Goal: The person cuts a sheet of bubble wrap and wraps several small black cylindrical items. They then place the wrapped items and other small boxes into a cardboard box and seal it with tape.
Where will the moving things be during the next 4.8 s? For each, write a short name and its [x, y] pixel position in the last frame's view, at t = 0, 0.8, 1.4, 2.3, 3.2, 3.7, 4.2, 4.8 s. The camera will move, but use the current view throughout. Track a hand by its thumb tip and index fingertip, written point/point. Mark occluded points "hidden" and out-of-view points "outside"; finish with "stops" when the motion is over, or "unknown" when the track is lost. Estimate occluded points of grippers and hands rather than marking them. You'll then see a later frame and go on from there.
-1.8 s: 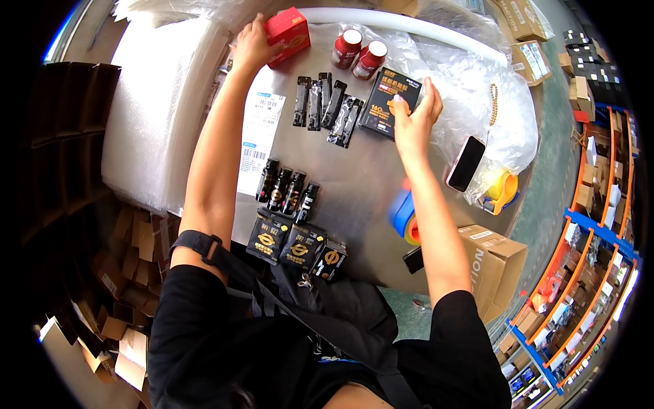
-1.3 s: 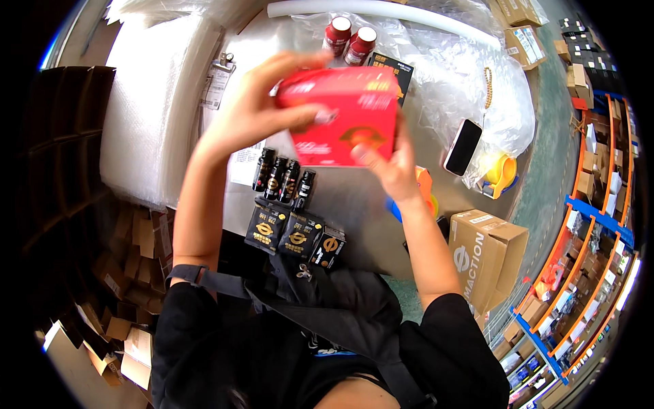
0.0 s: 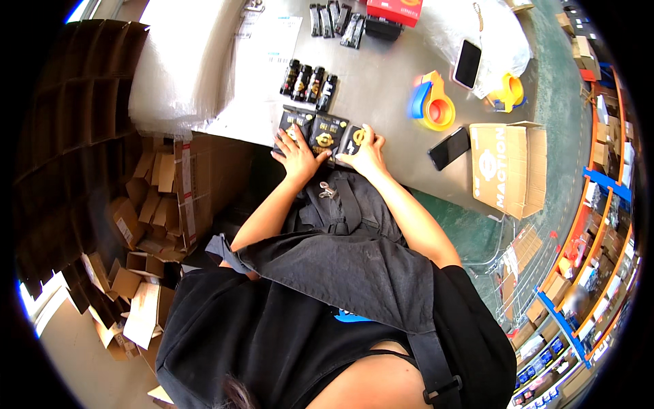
small black box: [353, 142] [368, 58] stops
black pouches with gold logo: [294, 126] [328, 146] [366, 95] stops
black pouches with gold logo: [326, 137] [367, 149] [377, 113] stops
long white foam tube: outside outside outside outside [405, 137] [229, 12] [437, 76] [249, 56]
left hand: [329, 154]/[291, 127] [323, 152]/[319, 143] [301, 16]/[303, 14] outside [288, 163]/[288, 145] [260, 150]/[264, 141] [309, 149]/[305, 137] [255, 113]/[247, 98]
right hand: [343, 158]/[371, 124] [365, 151]/[365, 150] [343, 106]/[340, 104] [425, 119]/[423, 106] [304, 189]/[301, 183] [413, 104]/[411, 105] [398, 29]/[405, 29] [411, 42]/[419, 38]

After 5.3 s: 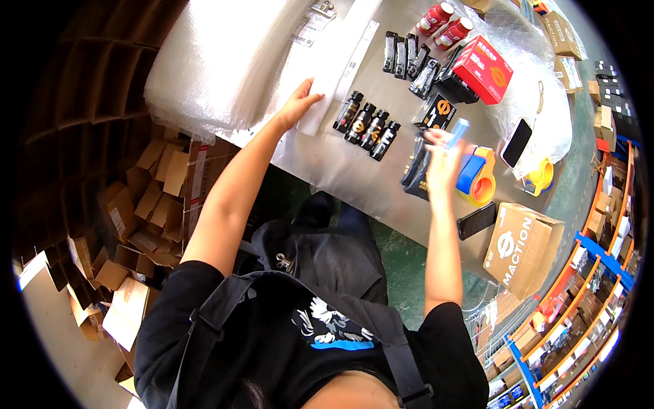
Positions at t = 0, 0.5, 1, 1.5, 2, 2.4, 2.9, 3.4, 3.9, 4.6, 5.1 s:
long white foam tube: [335, 56] [336, 63] [349, 71] [329, 81] [334, 78] [339, 68] [345, 58] [344, 61] stops
blue utility knife: [457, 134] [376, 110] [350, 91] [333, 133] [381, 82] [351, 96] [332, 87] [327, 86] [329, 83] [327, 82] [345, 91]
small black bottle: [374, 130] [374, 130] [374, 130] [378, 115] [363, 131] stops
small black bottle: [360, 124] [358, 125] [353, 129] [344, 137] [350, 128] stops
small black bottle: [347, 111] [347, 111] [341, 111] [324, 124] stops
left hand: [323, 94]/[321, 82] [324, 96]/[320, 78] [331, 102]/[329, 81] [316, 119]/[312, 95] [310, 117]/[325, 92] [314, 109]/[337, 79] [314, 106]/[337, 76] stops
right hand: [439, 139]/[442, 132] [364, 123]/[373, 110] [347, 114]/[360, 93] [343, 126]/[340, 113] [373, 99]/[375, 84] [357, 104]/[359, 97] [336, 93]/[346, 84] [331, 91]/[341, 85] [332, 88]/[341, 79] [335, 88]/[342, 78] [351, 96]/[359, 91]

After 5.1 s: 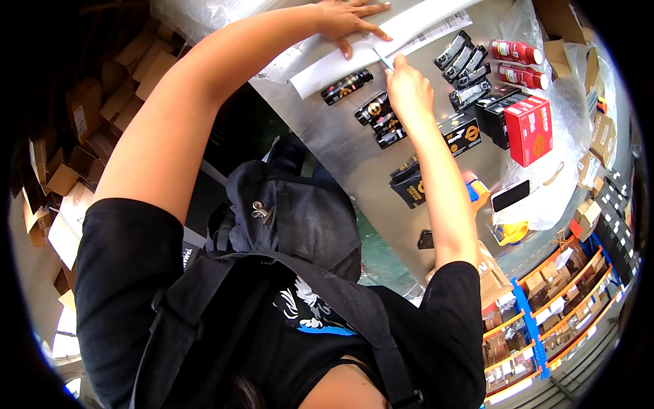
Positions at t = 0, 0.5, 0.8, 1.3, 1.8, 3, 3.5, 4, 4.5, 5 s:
long white foam tube: [396, 31] [407, 32] [445, 18] [467, 6] [320, 34] [345, 33] [351, 63] [346, 64] [341, 65] [347, 61]
short white foam sleeve: hidden hidden hidden [278, 131] [284, 96] [288, 106] [250, 95] [246, 103] stops
blue utility knife: [385, 61] [448, 77] [436, 50] [466, 33] [328, 104] [301, 118] [322, 97] [306, 83] [308, 85] [318, 128]
left hand: [343, 58]/[385, 40] [359, 53]/[380, 26] [383, 67]/[379, 36] [307, 119]/[314, 106] [318, 45]/[321, 43] [307, 85]/[307, 62] [287, 84]/[280, 66] [287, 89]/[290, 74] [298, 94]/[294, 73] [300, 92]/[295, 69]
right hand: [390, 71]/[400, 69] [435, 88]/[441, 76] [415, 35]/[418, 44] [417, 14]/[435, 22] [301, 112]/[316, 88] [285, 124]/[305, 113] [317, 109]/[329, 91] [307, 100]/[318, 86] [313, 110]/[317, 85] [321, 152]/[329, 131]

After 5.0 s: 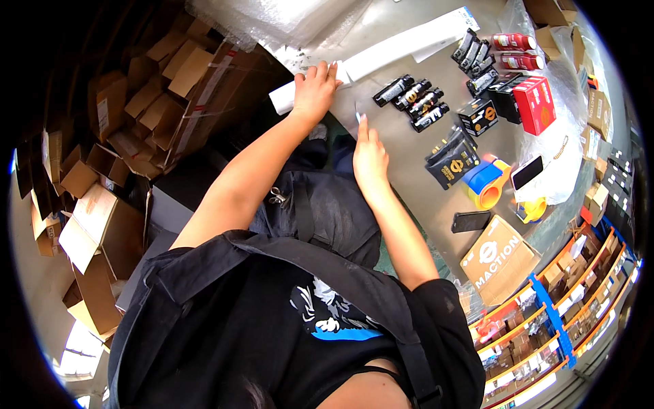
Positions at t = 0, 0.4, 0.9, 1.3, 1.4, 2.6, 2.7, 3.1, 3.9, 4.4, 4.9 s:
long white foam tube: [383, 54] [412, 50] [406, 19] [349, 32] [352, 34] [342, 55] [345, 56] [357, 45] [360, 64] stops
short white foam sleeve: [287, 96] [285, 95] [298, 124] [314, 72] [311, 70] [299, 88] [303, 89] [309, 99] [310, 73] [311, 60] [275, 104]
short white foam sleeve: hidden [330, 76] [319, 113] [333, 79] [331, 76] [317, 96] [320, 96] [327, 106] [326, 71] [326, 54] [328, 104]
blue utility knife: [359, 117] [385, 73] [404, 59] [364, 95] [361, 98] [346, 104] [347, 106] [350, 116] [353, 72] [355, 63] [344, 71]
left hand: [339, 85]/[333, 65] [338, 88]/[325, 66] [332, 108]/[337, 95] [328, 18]/[336, 26] [328, 15]/[337, 24] [316, 41]/[340, 58] [318, 42]/[341, 56] [338, 54]/[344, 46] [334, 71]/[334, 52] [309, 73]/[315, 44] [316, 115]/[322, 92]
right hand: [363, 139]/[368, 119] [382, 89]/[378, 87] [371, 57]/[390, 61] [345, 104]/[355, 95] [344, 106]/[354, 97] [338, 116]/[340, 99] [340, 119]/[343, 98] [346, 124]/[351, 104] [354, 83]/[362, 84] [352, 73]/[361, 63] [343, 89]/[352, 70]

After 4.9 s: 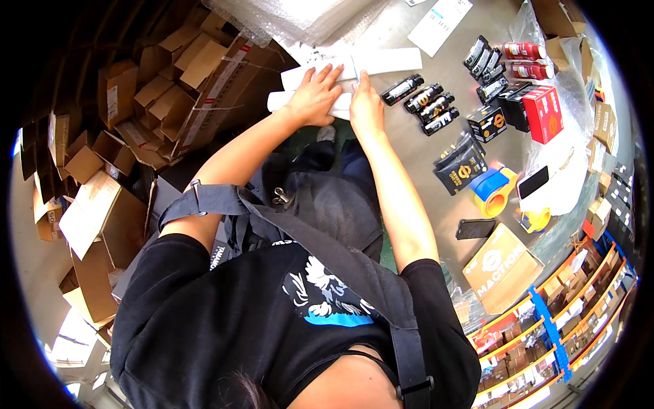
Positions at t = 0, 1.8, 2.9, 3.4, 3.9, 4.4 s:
long white foam tube: [373, 61] [429, 70] stops
short white foam sleeve: [286, 101] [329, 97] [396, 17] stops
short white foam sleeve: [339, 104] [343, 90] [415, 27] stops
short white foam sleeve: hidden [291, 76] [413, 174] [457, 213] [493, 246] [480, 221]
blue utility knife: [357, 72] [441, 84] [428, 51] stops
small black bottle: [440, 121] [440, 121] [440, 121] [435, 119] [523, 185] [517, 177]
left hand: [328, 113]/[334, 90] [327, 104]/[338, 82] [407, 163]/[411, 107] [425, 175]/[424, 154] [455, 209]/[456, 180] [442, 217]/[440, 175]
right hand: [356, 88]/[366, 71] [415, 102]/[439, 83] [443, 106]/[413, 113] [424, 117]/[457, 115] [526, 204]/[550, 158] [500, 181]/[549, 165]

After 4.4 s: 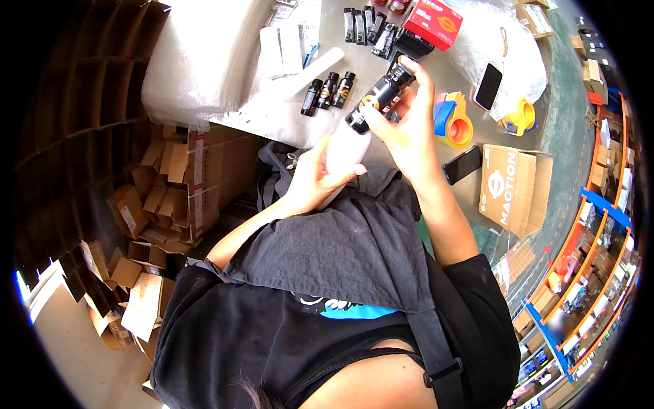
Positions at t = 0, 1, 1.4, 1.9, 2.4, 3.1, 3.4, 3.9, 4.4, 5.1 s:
long white foam tube: [316, 70] [316, 70] [316, 70] [316, 70] [313, 71] [278, 113] [279, 126] [296, 141] stops
short white foam sleeve: [344, 155] [327, 158] [320, 158] [355, 97] [341, 107] stops
small black bottle: [380, 97] [341, 113] [355, 106] [363, 102] hidden hidden hidden hidden hidden hidden
small black bottle: [342, 89] [342, 89] [342, 89] [342, 89] [341, 92] [340, 96] [343, 99] [307, 74] stops
small black bottle: [312, 97] [312, 97] [312, 97] [313, 84] [293, 89] stops
left hand: [360, 173]/[346, 143] [350, 170]/[344, 137] [346, 165]/[344, 138] [329, 100]/[322, 93] [351, 90]/[346, 86] [278, 81]/[297, 82] [294, 114]/[303, 106] [319, 128]/[321, 114] [316, 131]/[318, 116] [312, 119]/[312, 102]
right hand: [365, 112]/[404, 62] [341, 123]/[340, 96] [336, 141]/[334, 129] [366, 77]/[369, 79] [335, 57]/[361, 54] [339, 83]/[352, 67] [339, 79]/[348, 65] [315, 58]/[317, 39] [308, 78]/[305, 36] [306, 79]/[302, 36]

